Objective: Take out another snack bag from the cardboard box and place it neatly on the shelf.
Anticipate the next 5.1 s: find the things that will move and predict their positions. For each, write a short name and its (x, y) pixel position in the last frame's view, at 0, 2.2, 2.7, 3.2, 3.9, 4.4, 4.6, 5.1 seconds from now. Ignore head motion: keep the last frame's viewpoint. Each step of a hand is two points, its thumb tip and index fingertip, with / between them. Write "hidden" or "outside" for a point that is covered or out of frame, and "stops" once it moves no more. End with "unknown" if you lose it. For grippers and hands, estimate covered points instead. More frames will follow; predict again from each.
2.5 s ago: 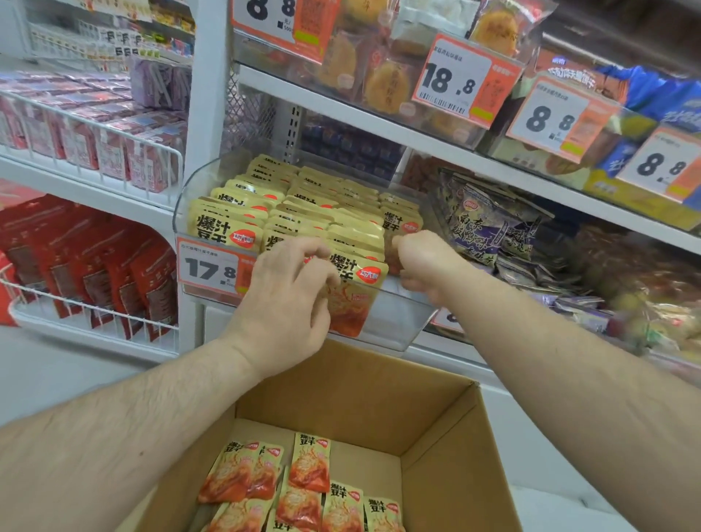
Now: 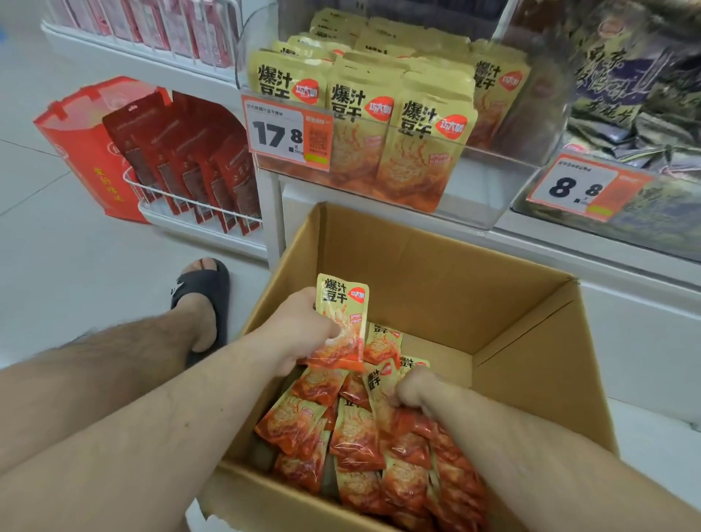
yellow-orange snack bag: (341, 321) (523, 85) (502, 100) (486, 111) (487, 100) (495, 105) stops
left hand: (339, 329)/(341, 301) (406, 132)/(397, 98) (404, 141)/(390, 129) (400, 137)/(392, 122) (404, 165)/(408, 117) (368, 302)/(374, 282) (352, 314)/(356, 298) (350, 322)/(353, 309)
right hand: (387, 404)/(399, 404) (526, 66)/(546, 56) unknown

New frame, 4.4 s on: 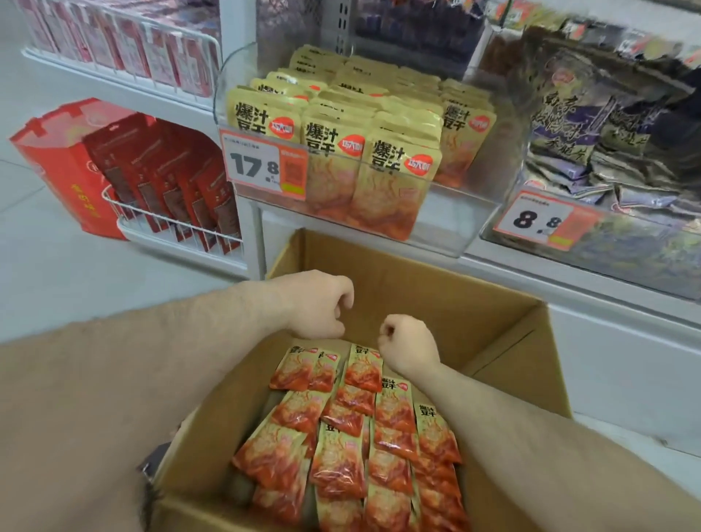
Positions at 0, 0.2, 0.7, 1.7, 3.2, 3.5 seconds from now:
yellow-orange snack bag: (364, 367) (364, 367) (364, 367) (307, 332) (416, 290) (434, 292)
left hand: (343, 328)/(349, 307) (327, 340)/(331, 323) (325, 348)/(329, 333) (313, 334)/(313, 317) (408, 300)/(422, 253) (432, 298)/(442, 252)
right hand: (388, 336)/(382, 339) (369, 372)/(376, 384) (361, 372)/(369, 389) (307, 411)/(311, 414) (425, 302)/(450, 224) (426, 306)/(455, 287)

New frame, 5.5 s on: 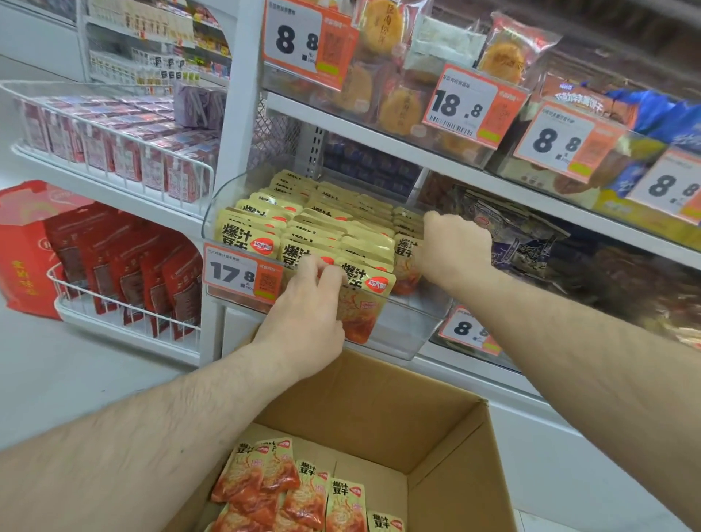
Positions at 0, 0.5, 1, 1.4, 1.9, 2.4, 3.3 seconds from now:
yellow-orange snack bag: (345, 506) (345, 506) (347, 503) (335, 442) (306, 436) (275, 430) (364, 406)
yellow-orange snack bag: hidden hidden hidden outside (353, 529) (354, 521) hidden
left hand: (339, 315)/(345, 278) (315, 464)/(329, 430) (303, 475)/(309, 446) (344, 448)/(323, 446) unknown
right hand: (427, 242)/(432, 231) (343, 488)/(346, 486) (360, 521)/(362, 531) (336, 465)/(320, 453) unknown

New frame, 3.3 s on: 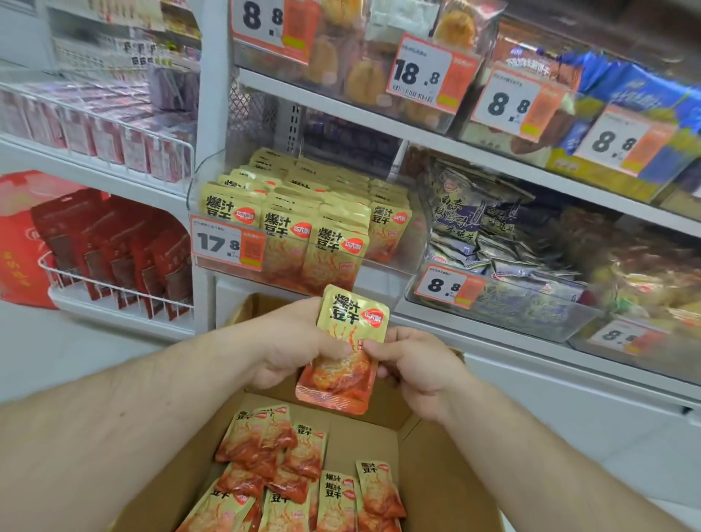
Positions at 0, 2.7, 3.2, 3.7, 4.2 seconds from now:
yellow-orange snack bag: (344, 349) (384, 237) (387, 227) stops
yellow-orange snack bag: (379, 488) (379, 488) (379, 488) (371, 480) (294, 388)
left hand: (345, 354)/(366, 333) (315, 286)/(327, 273) (315, 388)/(329, 373) (292, 421)/(304, 410) (298, 401)/(298, 397)
right hand: (360, 347)/(372, 344) (396, 216)/(397, 198) (344, 380)/(347, 383) (351, 493)/(389, 473) (274, 423)/(302, 384)

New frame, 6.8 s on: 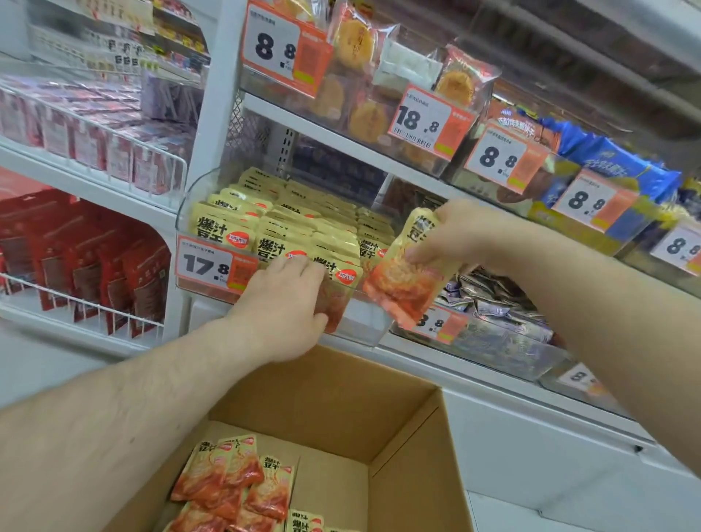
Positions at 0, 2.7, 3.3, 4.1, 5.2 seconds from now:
yellow-orange snack bag: (410, 270) (374, 268) stops
yellow-orange snack bag: hidden outside (281, 468) (296, 444) (367, 362)
yellow-orange snack bag: hidden hidden outside (316, 447) hidden
left hand: (329, 307)/(326, 267) (269, 468)/(275, 441) (262, 479)/(280, 466) (290, 456)/(304, 423) (344, 369)/(378, 325)
right hand: (403, 256)/(428, 250) (275, 520)/(308, 526) (330, 496)/(341, 514) (299, 443)/(325, 406) (364, 376)/(374, 322)

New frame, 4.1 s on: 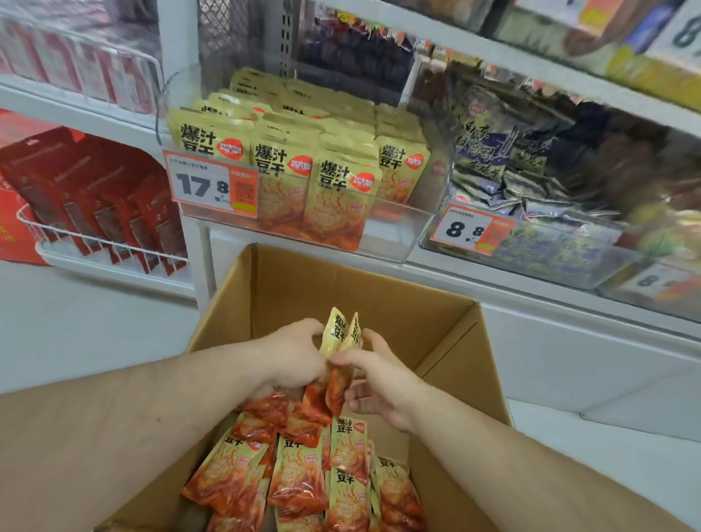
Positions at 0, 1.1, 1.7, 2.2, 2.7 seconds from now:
yellow-orange snack bag: (325, 362) (390, 274) (433, 143) (393, 184) (392, 172)
left hand: (320, 373)/(333, 342) (363, 284)/(400, 231) (340, 223)/(357, 168) (310, 223)/(332, 179) (308, 234)/(318, 213)
right hand: (328, 362)/(354, 327) (386, 289)/(395, 229) (416, 155)/(457, 114) (391, 187)/(408, 168) (417, 156)/(408, 129)

